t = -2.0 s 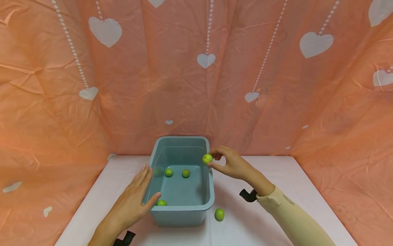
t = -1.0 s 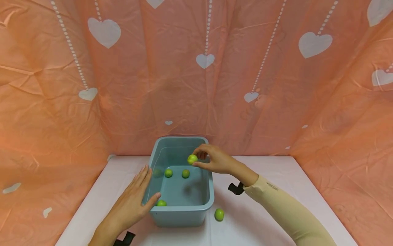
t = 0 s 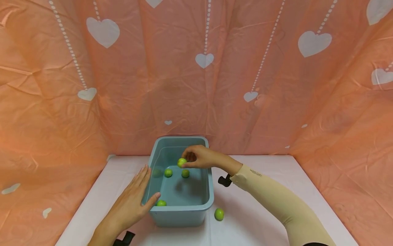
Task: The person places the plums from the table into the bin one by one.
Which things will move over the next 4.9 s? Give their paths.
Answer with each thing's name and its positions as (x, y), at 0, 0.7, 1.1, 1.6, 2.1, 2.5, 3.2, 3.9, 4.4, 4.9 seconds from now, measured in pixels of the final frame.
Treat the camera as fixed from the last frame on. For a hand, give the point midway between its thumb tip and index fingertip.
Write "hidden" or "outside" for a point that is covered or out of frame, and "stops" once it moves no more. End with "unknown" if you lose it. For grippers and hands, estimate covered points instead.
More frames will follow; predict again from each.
small green plum: (182, 163) (175, 167) (174, 170) (174, 174) (176, 175) (177, 176) stops
right hand: (180, 165) (174, 170) (173, 172) (174, 176) unknown

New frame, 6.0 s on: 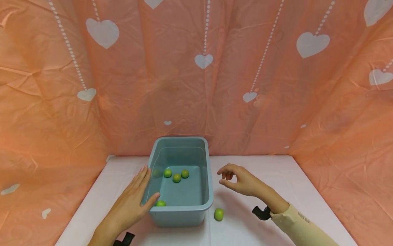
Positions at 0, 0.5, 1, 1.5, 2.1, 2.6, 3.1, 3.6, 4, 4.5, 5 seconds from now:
small green plum: (219, 215) (219, 215) (219, 215) (218, 214) (218, 214) (219, 207) (219, 195) (220, 183) (219, 176) (218, 168) (211, 164)
right hand: (216, 180) (218, 195) (218, 208) (218, 214) (218, 215) (219, 209) (218, 197) (218, 186) (218, 178) (216, 172) (209, 167)

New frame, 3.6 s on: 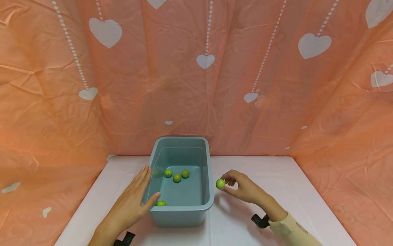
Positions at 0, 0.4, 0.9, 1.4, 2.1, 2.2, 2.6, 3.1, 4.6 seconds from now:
small green plum: (220, 184) (220, 176) (219, 169) (212, 165) (200, 164) (198, 164) (191, 165) (184, 166) (176, 179)
right hand: (219, 186) (219, 178) (217, 172) (210, 167) (198, 167) (196, 167) (189, 167) (182, 168) (174, 181)

